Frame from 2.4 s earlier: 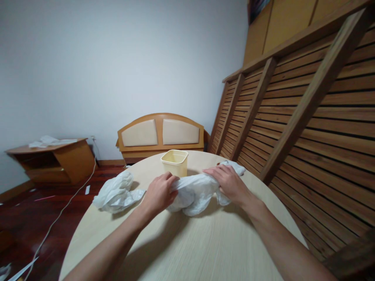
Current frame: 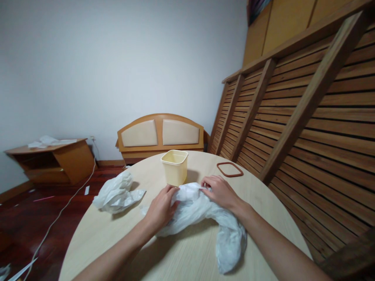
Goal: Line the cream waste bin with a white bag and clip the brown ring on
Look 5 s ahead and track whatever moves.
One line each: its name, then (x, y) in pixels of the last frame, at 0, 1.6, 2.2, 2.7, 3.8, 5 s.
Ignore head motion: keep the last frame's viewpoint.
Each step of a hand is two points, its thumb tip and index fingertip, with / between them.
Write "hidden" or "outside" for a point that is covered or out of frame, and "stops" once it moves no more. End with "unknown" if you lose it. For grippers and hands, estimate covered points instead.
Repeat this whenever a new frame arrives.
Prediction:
white plastic bag: (202, 209) (208, 228) (208, 221) (205, 221) (184, 213) (184, 205)
left hand: (176, 202)/(181, 193) (189, 210)/(190, 192) (186, 211)/(188, 200) (189, 214)/(194, 202) (186, 222)/(180, 200) (181, 220)/(181, 192)
right hand: (202, 191)/(202, 190) (202, 205)/(202, 207) (200, 186)/(204, 188) (197, 196)/(192, 191) (222, 201)/(215, 196) (215, 218)/(204, 183)

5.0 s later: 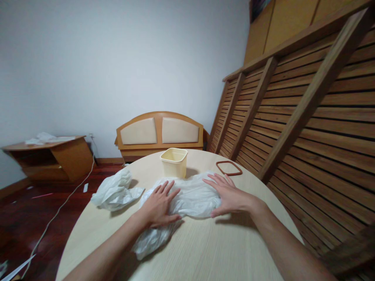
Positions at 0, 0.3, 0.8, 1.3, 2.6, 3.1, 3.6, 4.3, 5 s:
white plastic bag: (183, 203) (182, 207) (169, 219) (165, 221) (161, 222) (158, 218) (160, 221) (160, 221) (166, 216)
left hand: (179, 218)/(180, 190) (183, 223)/(182, 198) (194, 228)/(194, 184) (185, 210)/(187, 201) (190, 194)/(192, 198) (203, 199)/(200, 180) (200, 189)/(195, 200) (197, 188)/(192, 195) (190, 168)/(190, 171)
right hand: (214, 216)/(203, 181) (198, 223)/(193, 182) (199, 217)/(196, 194) (198, 206)/(194, 191) (212, 193)/(209, 195) (209, 193)/(204, 191) (201, 197)/(204, 197) (204, 193)/(199, 193) (200, 183)/(191, 175)

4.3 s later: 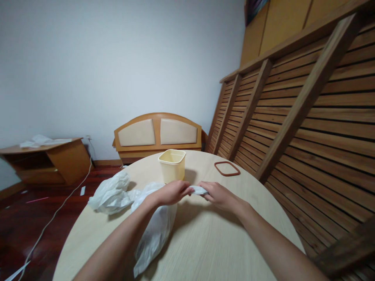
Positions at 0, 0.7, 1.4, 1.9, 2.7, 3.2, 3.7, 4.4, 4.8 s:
white plastic bag: (158, 224) (164, 219) (170, 219) (171, 218) (172, 218) (172, 219) (172, 218) stops
left hand: (195, 189)/(190, 197) (188, 170)/(188, 173) (187, 194)/(196, 175) (192, 192)/(194, 175) (190, 190)/(198, 186) (196, 195)/(199, 187) (194, 186)/(193, 178) (193, 177)/(193, 183) (186, 184)/(194, 172)
right hand: (201, 194)/(197, 195) (198, 184)/(189, 176) (194, 191)/(188, 190) (197, 186)/(194, 185) (194, 196)/(190, 197) (196, 187)/(194, 183) (193, 191)/(190, 178) (196, 189)/(199, 176) (197, 188)/(194, 187)

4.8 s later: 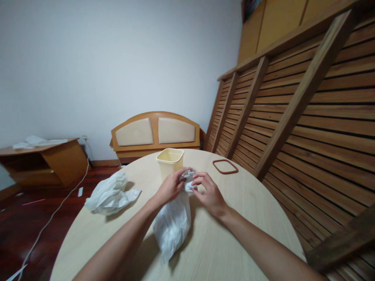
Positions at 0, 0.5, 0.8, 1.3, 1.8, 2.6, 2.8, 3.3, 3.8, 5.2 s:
white plastic bag: (173, 216) (173, 218) (173, 218) (173, 218) (175, 217) (177, 217) (178, 218) (181, 218) (181, 221) (197, 195)
left hand: (184, 183)/(192, 171) (190, 178)/(191, 185) (192, 183)/(192, 180) (194, 186)/(191, 184) (195, 185)/(189, 179) (195, 188)/(195, 178) (197, 187)/(195, 185) (193, 184)/(188, 181) (189, 196)/(189, 189) (187, 197)/(185, 174)
right hand: (194, 187)/(192, 186) (194, 189)/(190, 188) (195, 186)/(191, 185) (194, 185)/(190, 182) (196, 183)/(196, 185) (191, 186)/(191, 188) (191, 187)/(190, 188) (194, 182)/(198, 185) (187, 200)/(186, 186) (202, 205)/(196, 178)

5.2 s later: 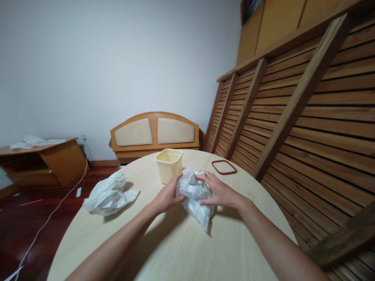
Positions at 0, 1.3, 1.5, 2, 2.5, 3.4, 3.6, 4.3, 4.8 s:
white plastic bag: (195, 196) (192, 187) (190, 189) (193, 184) (204, 186) (212, 195) (219, 198) (237, 194) (245, 193)
left hand: (185, 197)/(184, 175) (184, 201)/(185, 204) (179, 193)/(179, 193) (185, 206)/(191, 204) (181, 209)/(182, 199) stops
right hand: (200, 205)/(194, 178) (198, 184)/(200, 177) (196, 181)/(197, 177) (190, 204)/(194, 185) (203, 190)/(210, 184) (207, 184)/(212, 193) (212, 178)/(215, 179) (225, 187)/(223, 174) (236, 189)/(229, 175)

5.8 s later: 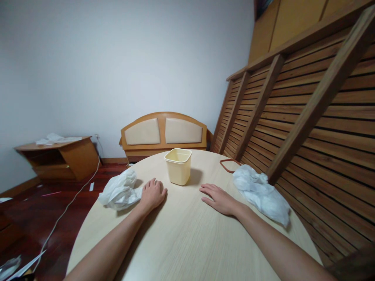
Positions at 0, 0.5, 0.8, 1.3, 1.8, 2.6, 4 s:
white plastic bag: (120, 191) (119, 190) (132, 188) (169, 191) (190, 195) (200, 194) (202, 198)
left hand: (164, 188)/(160, 182) (143, 187)/(144, 190) (159, 192)/(159, 195) (192, 204)/(192, 207) (191, 203)/(190, 199) (182, 205)/(186, 201) (181, 195)/(177, 175)
right hand: (202, 199)/(199, 191) (203, 199)/(199, 191) (202, 199)/(198, 193) (194, 206)/(192, 205) (212, 183)/(211, 185) (225, 174)/(225, 175) (209, 188)/(205, 183)

